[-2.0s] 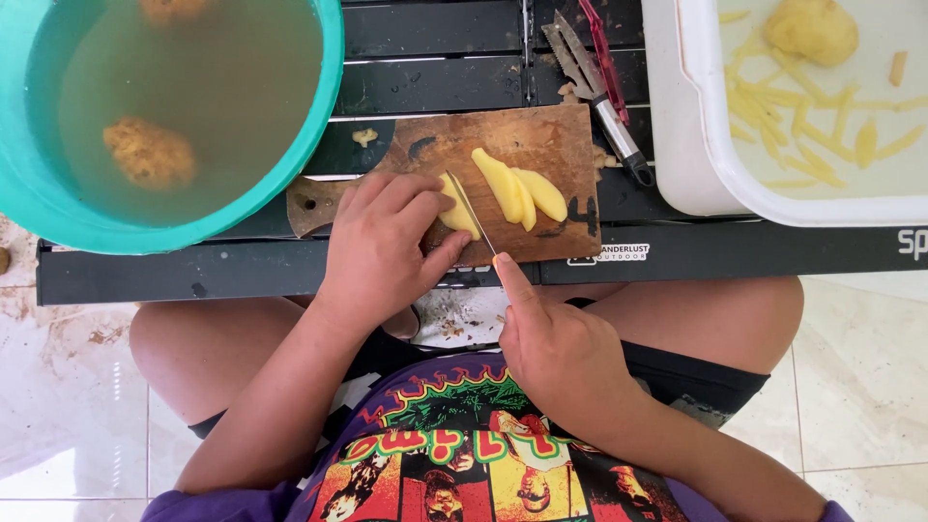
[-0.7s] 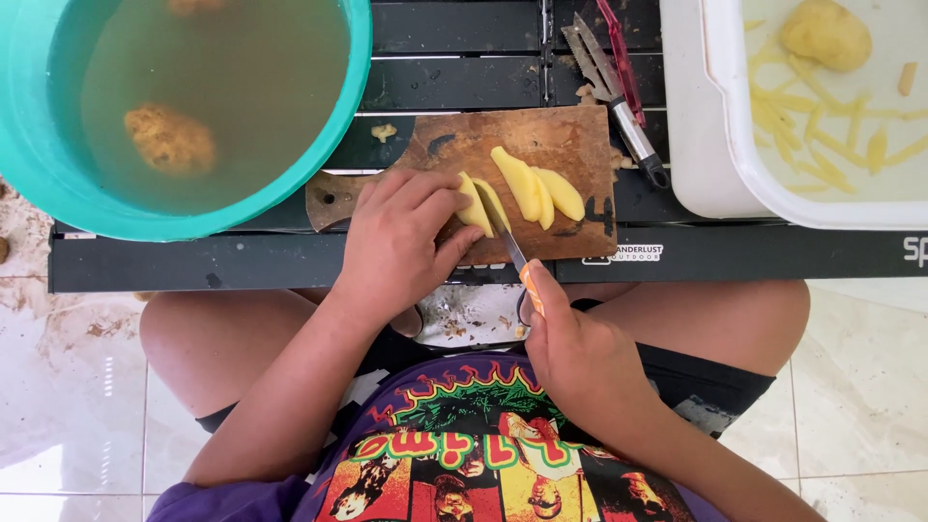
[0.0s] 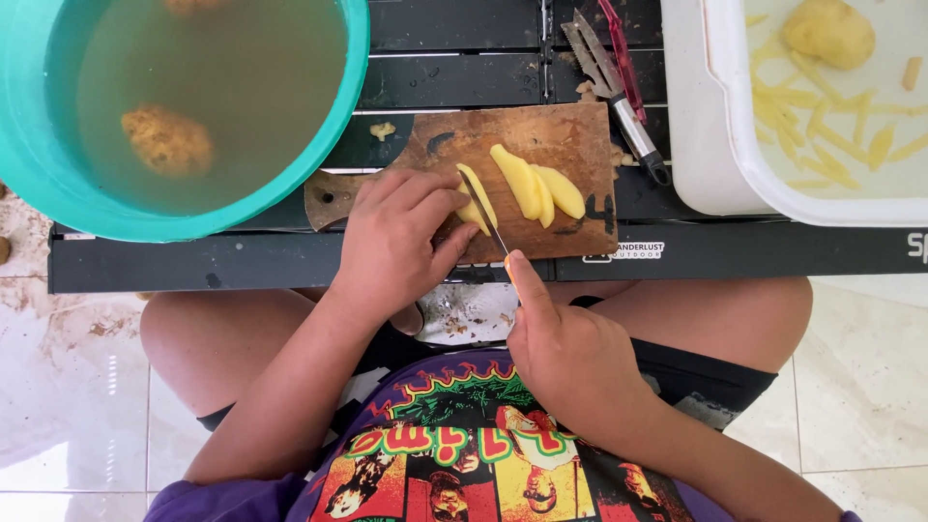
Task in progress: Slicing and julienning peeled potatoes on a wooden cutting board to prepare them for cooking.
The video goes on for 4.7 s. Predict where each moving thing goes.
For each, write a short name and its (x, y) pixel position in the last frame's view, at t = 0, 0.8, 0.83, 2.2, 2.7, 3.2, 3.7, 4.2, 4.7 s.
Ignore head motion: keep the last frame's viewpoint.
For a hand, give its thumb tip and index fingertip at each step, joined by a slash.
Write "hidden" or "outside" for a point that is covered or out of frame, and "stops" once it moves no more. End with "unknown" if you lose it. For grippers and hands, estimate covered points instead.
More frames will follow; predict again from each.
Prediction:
right hand: (525, 317)/(522, 254) (528, 304)/(539, 240) (532, 306)/(543, 242) (534, 323)/(535, 253) (533, 319)/(530, 256) (520, 327)/(519, 256) (522, 303)/(533, 240) (539, 316)/(540, 245) (542, 321)/(536, 254)

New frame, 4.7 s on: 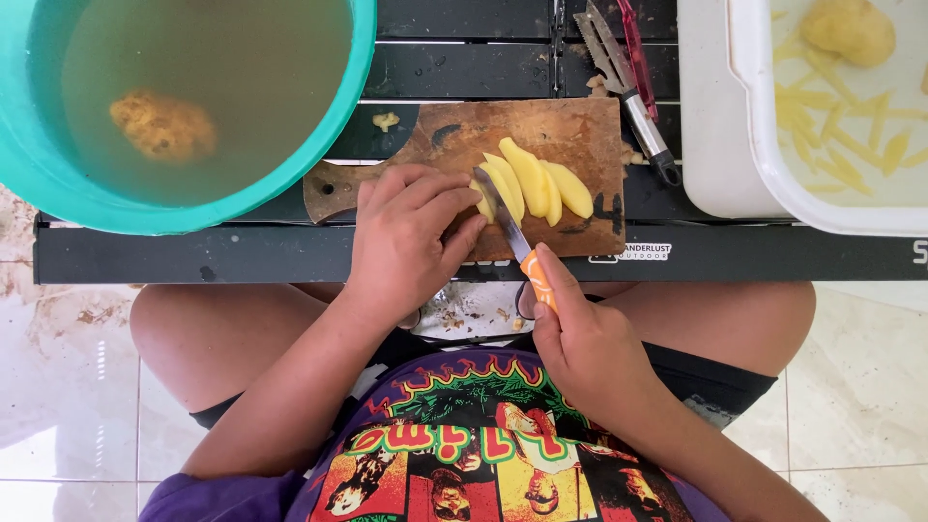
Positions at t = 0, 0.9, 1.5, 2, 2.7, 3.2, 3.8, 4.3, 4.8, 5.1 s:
orange-handled knife: (519, 244) (510, 227) (507, 243) (499, 232) (526, 221) (538, 202) (598, 74) (507, 196) (518, 226) (506, 225)
peeled potato chunk: (480, 202) (476, 201) (475, 200) (472, 198) (473, 194) (480, 197) (453, 154) (444, 200) (457, 202) (458, 198)
left hand: (481, 211)/(480, 200) (480, 210)/(470, 207) (476, 209)/(469, 209) (474, 204)/(467, 202) (471, 205)/(459, 199) (470, 183)/(481, 181) (452, 172)/(457, 149) (448, 232)/(446, 196) (470, 225)/(451, 198) (471, 217)/(452, 190)
right hand: (545, 315)/(540, 247) (529, 292)/(528, 219) (526, 311)/(522, 234) (520, 297)/(513, 222) (559, 270)/(535, 220) (565, 257)/(548, 217) (619, 149)/(629, 87) (547, 243)/(536, 195) (547, 288)/(545, 242) (531, 292)/(533, 235)

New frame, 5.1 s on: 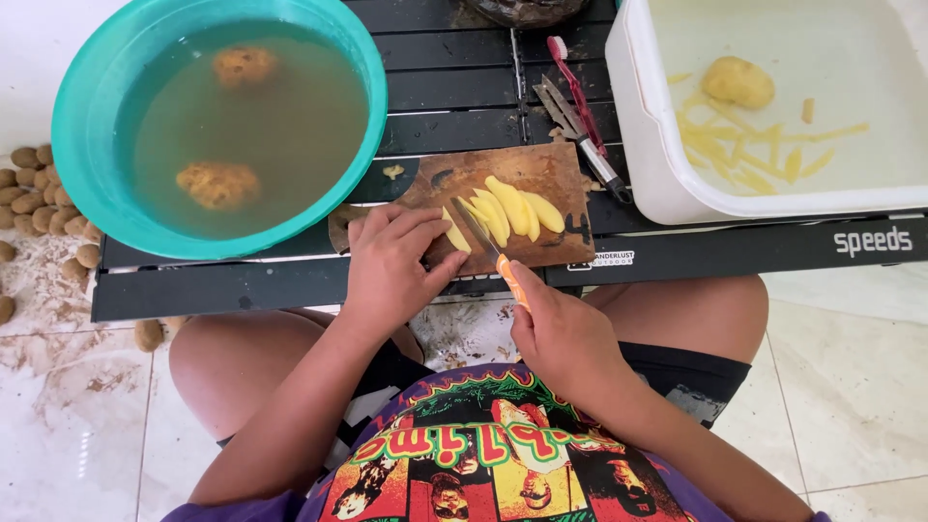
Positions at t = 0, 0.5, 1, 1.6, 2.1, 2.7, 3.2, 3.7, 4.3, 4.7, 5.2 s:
orange-handled knife: (494, 254) (480, 249) (474, 255) (477, 253) (478, 253) (474, 244) (483, 253) (479, 255) (477, 256) (476, 250) (488, 236)
right hand: (519, 307)/(517, 261) (507, 312)/(496, 259) (505, 318)/(490, 264) (503, 314)/(498, 261) (505, 318)/(499, 263) (500, 307)/(496, 251) (509, 311)/(505, 255) (506, 318)/(499, 262) (504, 319)/(499, 263) (500, 308)/(498, 254) (515, 297)/(507, 234)

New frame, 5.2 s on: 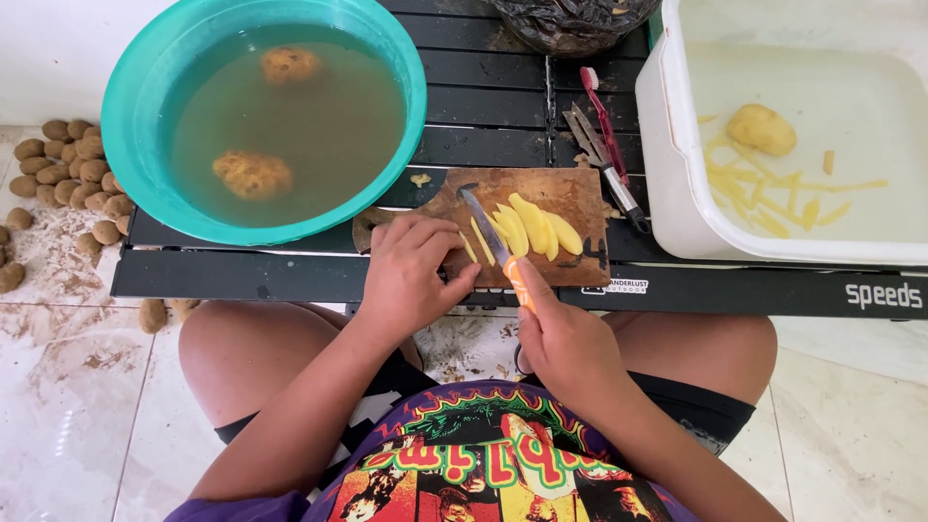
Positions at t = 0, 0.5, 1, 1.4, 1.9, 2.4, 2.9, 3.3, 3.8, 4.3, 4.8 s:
orange-handled knife: (502, 254) (504, 269) (501, 273) (525, 265) (526, 271) (556, 258) (559, 260) (573, 245) (496, 281) (505, 277) (495, 278)
small potato slice: hidden hidden hidden (484, 233) (484, 233) (489, 230) (494, 228) (498, 235) (443, 232) (462, 249) (463, 244)
left hand: (474, 260)/(462, 246) (470, 263)/(472, 229) (480, 272)/(460, 211) (480, 264)/(471, 250) (486, 261)/(476, 238) (474, 230)/(479, 233) (475, 233)/(484, 222) (494, 246)/(493, 235) (437, 240)/(437, 227) (460, 263)/(460, 253) (461, 258)/(460, 247)
right hand: (525, 316)/(521, 254) (533, 325)/(516, 283) (540, 329)/(524, 293) (556, 318)/(555, 275) (564, 326)/(555, 287) (594, 322)/(588, 281) (599, 323)/(591, 282) (587, 325)/(580, 286) (536, 344)/(529, 299) (530, 341)/(530, 290) (518, 337)/(516, 285)

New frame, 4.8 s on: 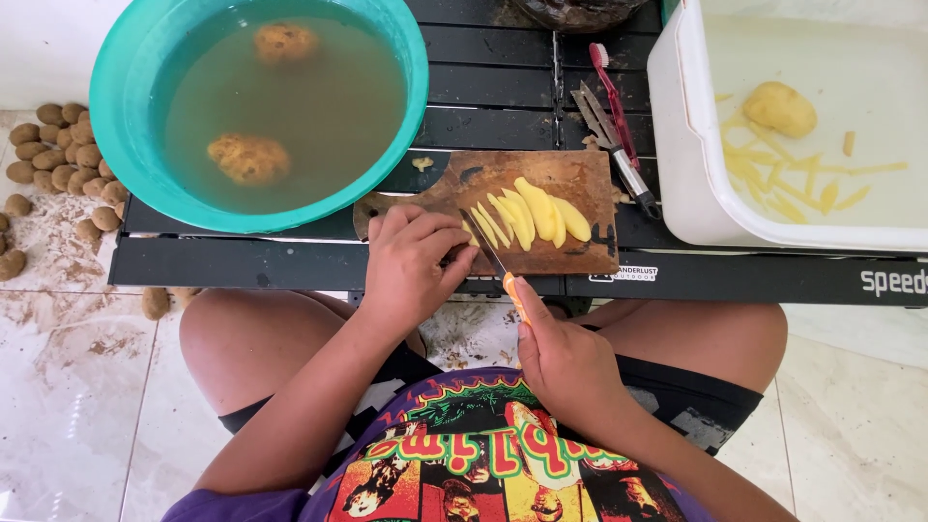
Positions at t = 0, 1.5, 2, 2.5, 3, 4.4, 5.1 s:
orange-handled knife: (502, 270) (483, 255) (496, 253) (530, 252) (512, 268) (832, 204) (548, 273)
left hand: (466, 249)/(466, 239) (469, 240)/(466, 230) (469, 246)/(464, 240) (472, 246)/(469, 250) (476, 248)/(479, 242) (489, 226)/(496, 203) (474, 243)/(475, 235)
right hand: (524, 331)/(523, 277) (505, 318)/(496, 259) (518, 310)/(516, 253) (563, 309)/(556, 261) (547, 314)/(533, 275) (846, 280)/(871, 236) (581, 335)/(582, 289)

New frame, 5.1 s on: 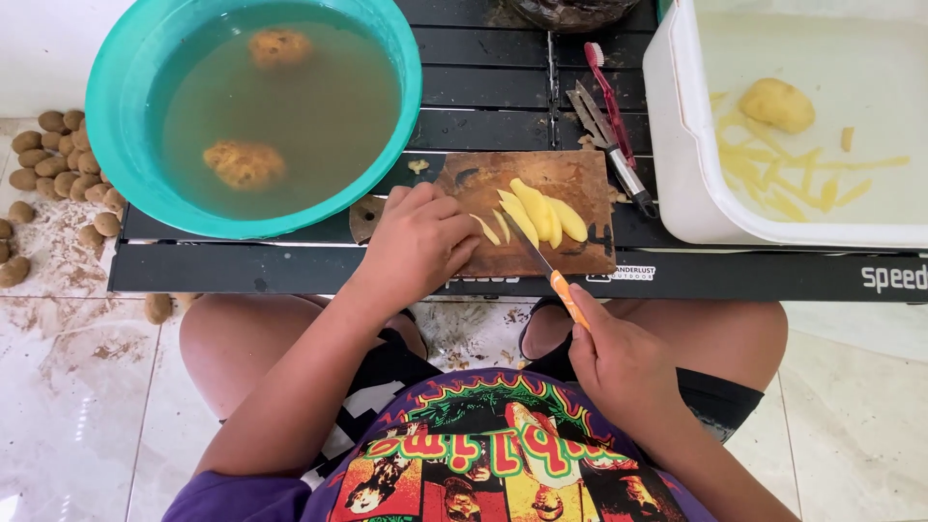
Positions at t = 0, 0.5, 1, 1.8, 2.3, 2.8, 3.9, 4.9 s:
orange-handled knife: (548, 270) (532, 272) (538, 264) (814, 191) (690, 230) (519, 268) (511, 257) (520, 266)
tapered potato slice: (518, 219) (518, 219) (518, 219) (531, 233) (497, 239) (486, 234) (490, 238) (497, 240)
left hand: (473, 240)/(474, 233) (482, 233)/(481, 237) (483, 235)/(485, 222) (512, 228)/(517, 216) (474, 233)/(475, 227) (488, 250)/(478, 225) (492, 245)/(479, 223) (482, 227)/(494, 218)
right hand: (581, 332)/(582, 286) (569, 326)/(555, 284) (585, 309)/(564, 274) (833, 272)/(855, 224) (716, 306)/(739, 259) (551, 327)/(545, 283) (540, 312)/(530, 264) (549, 324)/(535, 269)

